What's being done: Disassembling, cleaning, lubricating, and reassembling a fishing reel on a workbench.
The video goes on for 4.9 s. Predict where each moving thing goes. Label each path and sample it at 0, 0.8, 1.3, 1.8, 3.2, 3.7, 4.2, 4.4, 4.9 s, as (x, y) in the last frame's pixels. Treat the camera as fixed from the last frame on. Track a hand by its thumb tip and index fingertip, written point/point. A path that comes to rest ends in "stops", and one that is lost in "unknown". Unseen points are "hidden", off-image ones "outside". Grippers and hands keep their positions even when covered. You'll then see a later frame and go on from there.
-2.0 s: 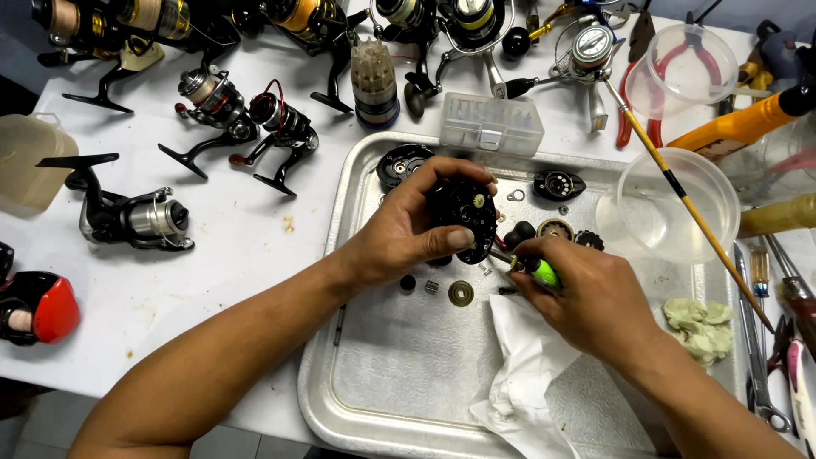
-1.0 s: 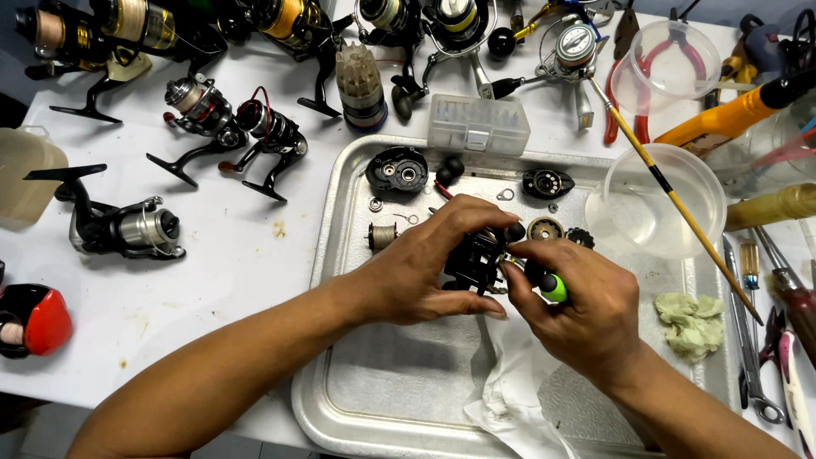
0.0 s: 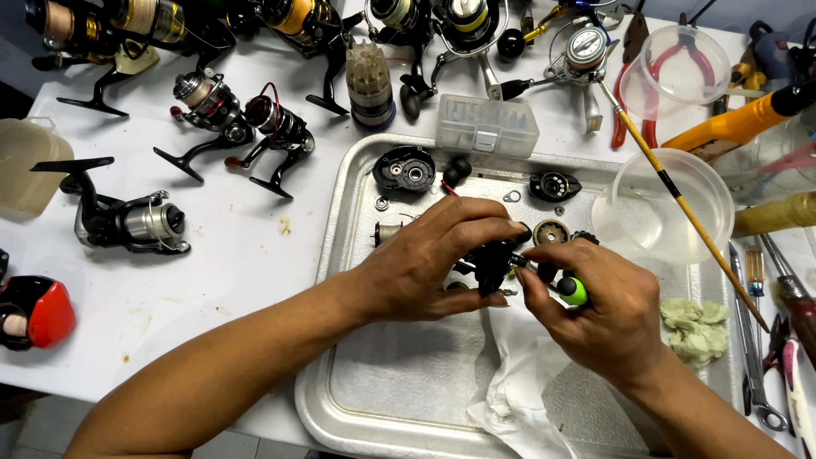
black baitcasting reel body: (490, 261) (491, 270) (491, 273) (491, 280) (476, 278) (482, 280) (472, 280) (466, 279) (481, 269)
green-handled screwdriver: (570, 289) (570, 282) (569, 291) (571, 305) (571, 317) (571, 314) (581, 311) (594, 311) (640, 287)
left hand: (504, 305)/(514, 226) (505, 291)/(515, 237) (502, 296)/(513, 241) (501, 309)/(514, 248) (466, 288)/(492, 250) (468, 296)/(502, 250) (449, 268)/(497, 240) (443, 262)/(494, 236) (478, 292)/(511, 248)
right hand: (522, 269)/(531, 255) (526, 272)/(533, 260) (526, 275)/(532, 263) (515, 292)/(522, 274) (501, 316)/(515, 291) (506, 310)/(521, 287) (506, 310)/(531, 286) (547, 291)/(541, 281) (712, 267)/(639, 263)

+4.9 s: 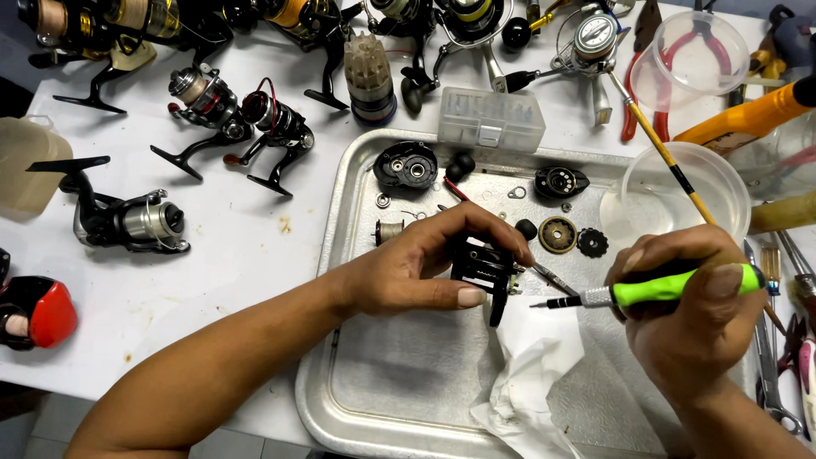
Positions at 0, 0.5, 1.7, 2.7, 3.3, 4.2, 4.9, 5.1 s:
black baitcasting reel body: (483, 273) (473, 268) (473, 272) (472, 253) (469, 246) (467, 220) (469, 232) (465, 236)
green-handled screwdriver: (650, 291) (625, 308) (612, 293) (634, 245) (628, 245) (623, 234) (629, 259) (599, 287)
left hand: (479, 297)/(514, 250) (447, 278)/(503, 247) (452, 283)/(504, 252) (508, 281)/(502, 223) (506, 272)/(496, 222) (488, 242)/(477, 188) (497, 268)/(491, 202) (497, 265)/(500, 206)
right hand: (729, 272)/(650, 264) (673, 323)/(635, 290) (654, 302)/(624, 279) (665, 234)/(650, 234) (656, 232)/(644, 234) (646, 227)/(643, 227) (657, 250)/(637, 249) (600, 288)/(590, 266)

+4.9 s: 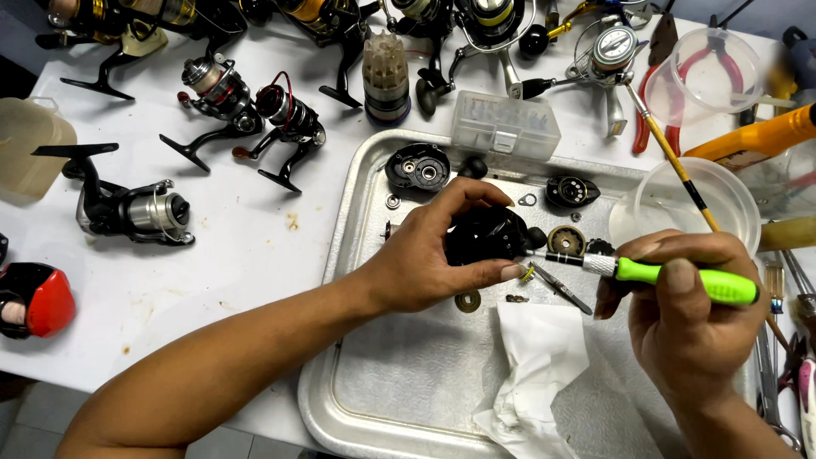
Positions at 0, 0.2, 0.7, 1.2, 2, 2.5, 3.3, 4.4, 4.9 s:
black baitcasting reel body: (485, 237) (479, 241) (476, 238) (461, 221) (465, 230) (464, 228) (467, 231) stops
green-handled screwdriver: (644, 272) (614, 298) (606, 297) (562, 266) (538, 262) (573, 273) (586, 265) (589, 265) (590, 258)
left hand: (512, 274)/(507, 207) (511, 272)/(516, 212) (506, 262)/(503, 215) (480, 227)/(475, 180) (480, 231)/(483, 194) (482, 236)/(482, 192) (483, 238)/(485, 201) (486, 241)/(486, 208) (487, 242)/(487, 209)
right hand: (674, 264)/(652, 262) (615, 299)/(605, 276) (602, 298)/(602, 283) (575, 272)/(539, 251) (577, 279)/(549, 249) (620, 310)/(605, 239) (599, 289)/(632, 248) (606, 287)/(630, 235) (603, 276)/(642, 238)

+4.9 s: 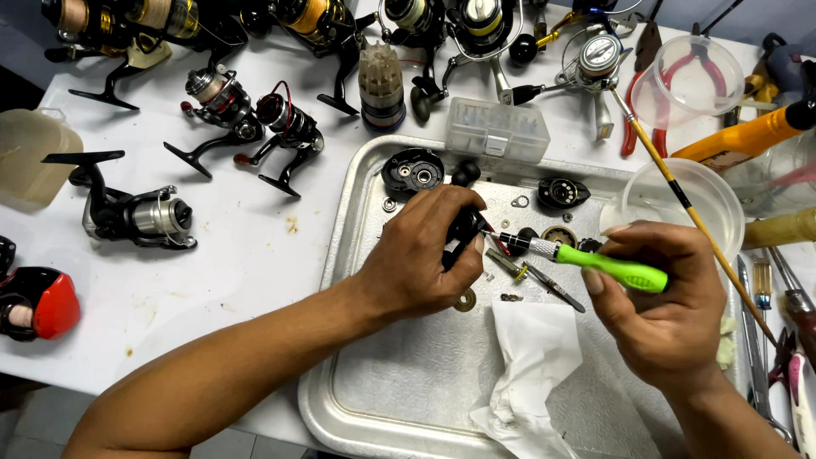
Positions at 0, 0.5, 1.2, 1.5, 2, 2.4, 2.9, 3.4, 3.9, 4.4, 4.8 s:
black baitcasting reel body: (464, 233) (469, 244) (481, 257) (479, 256) (477, 246) (477, 249) (489, 268) (495, 280) (483, 286) (487, 280) (492, 297)
green-handled screwdriver: (580, 258) (632, 273) (556, 272) (542, 286) (694, 334) (647, 309) (650, 296) (590, 303) (579, 319) (582, 312) (588, 317)
left hand: (480, 242)/(480, 211) (488, 261)/(490, 215) (503, 286)/(502, 219) (500, 279)/(500, 216) (496, 269)/(495, 207) (497, 274)/(499, 209) (497, 298)/(537, 224) (478, 274)/(514, 227) (487, 299)/(500, 245) (484, 288)/(506, 244) (501, 310)/(520, 269)
right hand: (594, 274)/(629, 237) (657, 248)/(641, 249) (516, 260)/(521, 245) (520, 259)/(520, 248) (674, 321)/(678, 312) (646, 325)/(649, 298) (598, 282)/(612, 255) (536, 294)/(549, 263) (515, 328)/(539, 276) (527, 307)/(541, 276) (532, 308)/(539, 282)

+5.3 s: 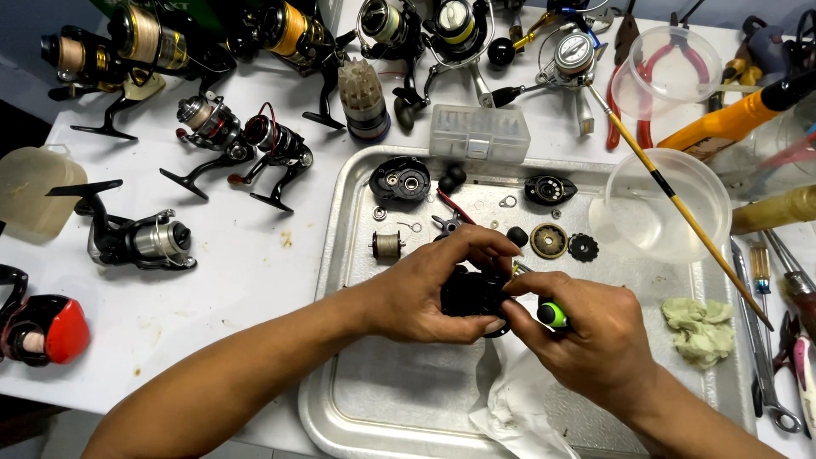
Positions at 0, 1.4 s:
black baitcasting reel body: (476, 297) (452, 262)
green-handled screwdriver: (551, 314) (632, 313)
left hand: (493, 327)/(513, 252) (458, 216)/(483, 223)
right hand: (505, 305)/(513, 287) (623, 294)/(606, 275)

